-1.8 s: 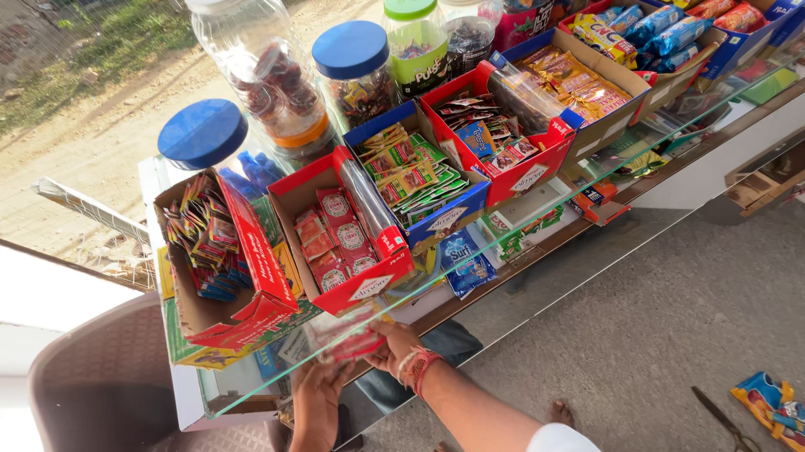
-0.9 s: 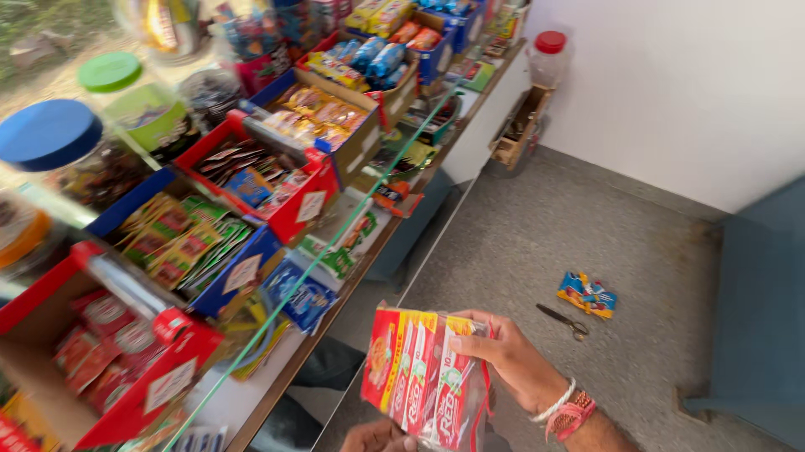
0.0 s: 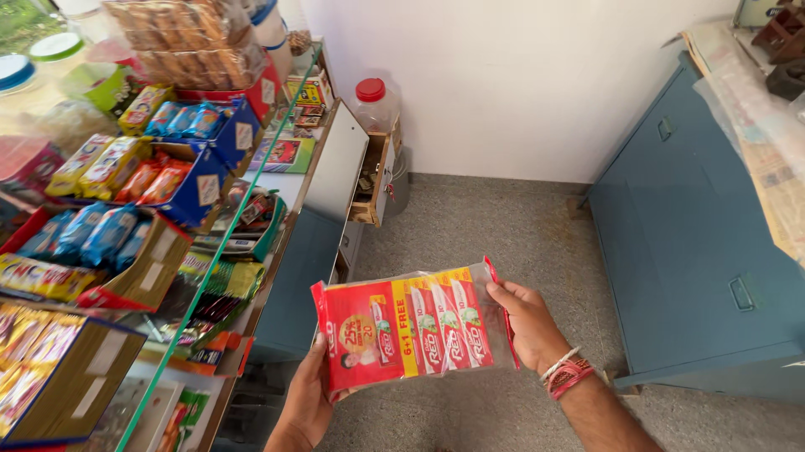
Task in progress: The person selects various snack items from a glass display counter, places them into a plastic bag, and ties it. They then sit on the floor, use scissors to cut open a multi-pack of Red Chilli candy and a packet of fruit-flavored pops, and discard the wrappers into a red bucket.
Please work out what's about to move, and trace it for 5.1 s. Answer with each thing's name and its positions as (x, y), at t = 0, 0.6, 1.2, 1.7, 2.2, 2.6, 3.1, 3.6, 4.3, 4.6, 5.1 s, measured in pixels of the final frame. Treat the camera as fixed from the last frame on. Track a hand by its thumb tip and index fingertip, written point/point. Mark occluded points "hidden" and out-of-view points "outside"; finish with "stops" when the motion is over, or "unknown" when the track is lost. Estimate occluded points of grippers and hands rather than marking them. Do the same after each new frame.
red and yellow plastic multipack: (409, 326) (440, 293) (450, 263) (413, 270) (410, 297) (409, 287) (407, 310) (403, 305) (402, 302) (400, 297) (398, 296)
brass-handled scissors: (498, 329) (498, 329) (498, 329) (468, 327) (466, 331) (448, 320) (436, 298) (433, 302) (414, 304) (397, 321) (396, 335)
left hand: (321, 335)/(346, 335) (388, 283)/(384, 293) (437, 265)/(434, 270) (402, 265)/(401, 267) (387, 303)/(384, 300) (400, 273)/(400, 267) (405, 276)/(402, 276) (387, 302)/(392, 299) (380, 318)/(376, 308) stops
right hand: (493, 285)/(477, 285) (513, 286)/(504, 287) (477, 299)/(476, 297) (479, 331)/(478, 324) (474, 338)/(472, 330) (446, 329)/(445, 330) (424, 300)/(425, 302) (423, 313)/(429, 310) (407, 318)/(414, 313) (397, 326)/(402, 332) (399, 336)/(401, 343)

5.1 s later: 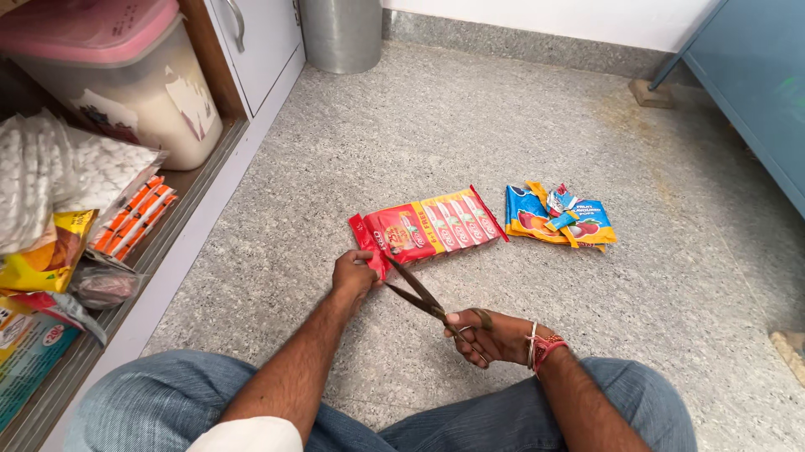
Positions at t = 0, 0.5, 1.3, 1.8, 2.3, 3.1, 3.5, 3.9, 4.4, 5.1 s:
brass-handled scissors: (438, 313) (408, 295) (403, 302) (401, 303) (398, 304) (395, 303) (394, 302) (394, 302) (407, 318) (424, 314)
left hand: (376, 274)/(372, 255) (378, 272)/(371, 252) (378, 275)/(368, 262) (375, 278)/(366, 269) (375, 275)/(367, 267) (377, 278)/(361, 268) (376, 279)/(369, 271) (378, 278)/(377, 274) (372, 277)/(364, 269) (365, 269)/(363, 265)
right hand: (450, 317)/(452, 336) (411, 306)/(415, 327) (402, 314)/(400, 334) (402, 311)/(397, 335) (400, 314)/(398, 339) (398, 317)/(397, 341) (397, 316)/(395, 341) (398, 316)/(394, 342) (399, 338)/(422, 355) (419, 358)/(452, 339)

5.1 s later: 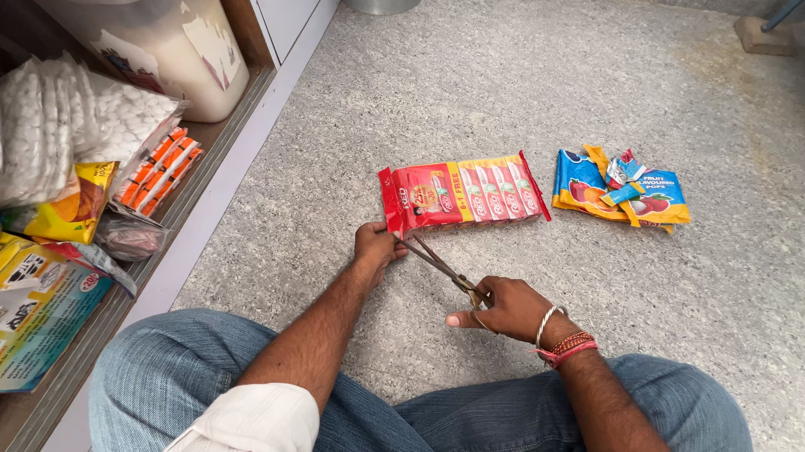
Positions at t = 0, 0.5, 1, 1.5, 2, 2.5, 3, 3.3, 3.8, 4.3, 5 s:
brass-handled scissors: (458, 280) (452, 280) (442, 282) (439, 280) (439, 279) (438, 279) (429, 286) (428, 288) (426, 286) (425, 285) (424, 275)
left hand: (397, 232)/(394, 227) (397, 230)/(403, 228) (403, 225)/(409, 225) (406, 224)/(413, 225) (407, 223)/(414, 225) (407, 223)/(413, 223) (389, 226)/(397, 224) (389, 226)/(395, 225) (388, 229)/(397, 228) stops
right hand: (451, 323)/(484, 307) (436, 317)/(471, 307) (421, 313)/(458, 314) (421, 309)/(454, 310) (420, 307)/(451, 311) (419, 308)/(449, 309) (412, 315)/(441, 316) (410, 319)/(442, 322) (407, 315)/(438, 318) (404, 313)/(428, 319) (407, 302)/(423, 310)

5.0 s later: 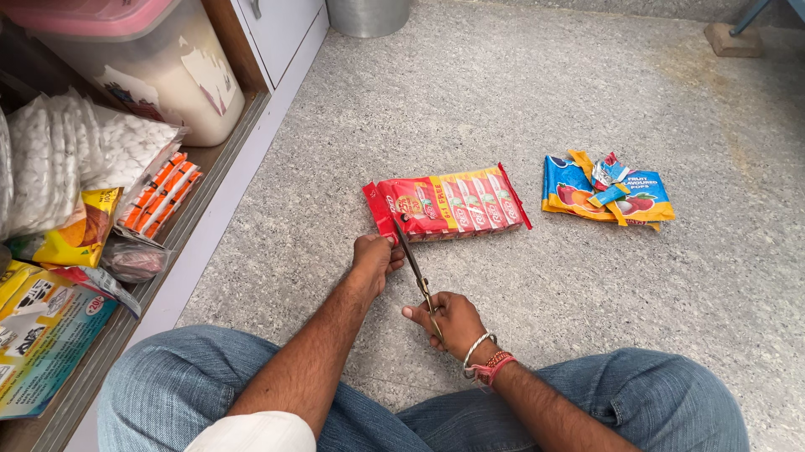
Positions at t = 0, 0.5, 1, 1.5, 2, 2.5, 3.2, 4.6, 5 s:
red and yellow plastic multipack: (444, 205) (447, 203) (458, 201) (449, 186) (445, 183) (443, 181) (458, 186) (464, 190) (469, 191)
brass-handled scissors: (421, 284) (428, 280) (456, 258) (453, 242) (449, 238) (447, 235) (462, 232) stops
left hand: (391, 238)/(399, 240) (395, 238)/(401, 238) (413, 204)/(420, 201) (410, 192)/(415, 191) (408, 190)/(413, 189) (406, 192)/(413, 189) (428, 206)/(432, 203) (436, 222)/(434, 219) (438, 228)/(436, 224)
right hand: (405, 312)/(421, 318) (413, 308)/(431, 311) (444, 288)/(454, 301) (438, 270)/(452, 290) (428, 273)/(442, 280) (428, 273)/(440, 279) (444, 268)/(446, 271) (450, 263)/(449, 270) (452, 262)/(449, 269)

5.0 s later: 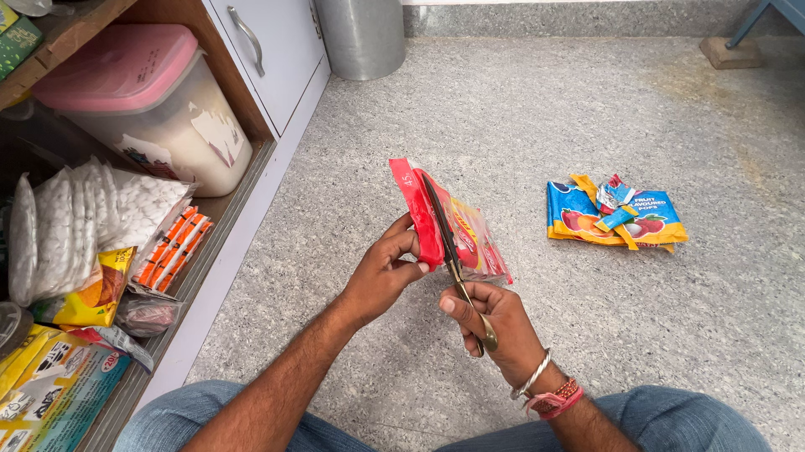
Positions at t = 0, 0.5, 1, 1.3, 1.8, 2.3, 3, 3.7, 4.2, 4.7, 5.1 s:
red and yellow plastic multipack: (454, 230) (460, 231) (465, 234) (468, 235) (465, 237) (448, 238) (400, 228) (390, 236) (373, 249) (369, 273) (358, 275)
brass-handled scissors: (454, 267) (456, 261) (456, 258) (457, 259) (462, 254) (487, 250) (502, 271) (494, 287) (355, 341) stops
small red and white carton with yellow end: hidden hidden hidden hidden hidden hidden hidden (378, 213) (376, 230) (371, 253) (371, 262)
left hand: (427, 269)/(425, 266) (427, 276)/(421, 272) (429, 280)/(422, 275) (429, 281)/(421, 276) (421, 273)/(420, 272) (403, 238)/(400, 238) (347, 207)/(349, 214) (348, 202)/(350, 207) (346, 214)/(352, 216) (351, 221)/(353, 216) (350, 209)/(346, 208)
right hand: (444, 302)/(444, 308) (447, 299)/(447, 300) (449, 296)/(448, 298) (452, 295)/(450, 297) (457, 291)/(453, 294) (468, 284)/(478, 284) (479, 297)/(511, 298) (498, 324)/(516, 304) (447, 275)/(447, 242) (389, 272)/(390, 260) (389, 311)/(389, 296)

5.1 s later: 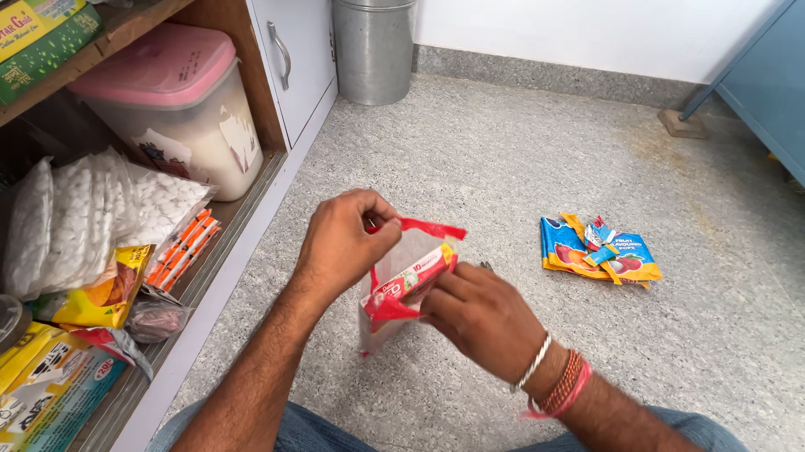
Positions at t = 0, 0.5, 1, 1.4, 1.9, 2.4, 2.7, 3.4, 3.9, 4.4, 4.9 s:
small red and white carton with yellow end: (410, 275) (397, 288) (394, 291) (390, 276) (392, 277) (400, 251) (406, 244) (410, 232) (424, 235) stops
left hand: (395, 224)/(390, 223) (399, 234)/(392, 231) (400, 230)/(398, 227) (403, 234)/(403, 228) (406, 235)/(405, 231) (396, 223)/(397, 215) (382, 215)/(393, 213) (380, 216)/(396, 208) (417, 248)/(413, 228) (418, 262)/(408, 233) (417, 254)/(408, 223)
right hand: (423, 324)/(426, 310) (432, 284)/(425, 268) (429, 287)/(414, 271) (425, 287)/(412, 256) (425, 283)/(410, 258) (421, 259)/(419, 244) (430, 246)/(417, 225) (436, 246)/(423, 221) (440, 250)/(434, 217) (442, 255)/(426, 211) (461, 243)/(454, 214)

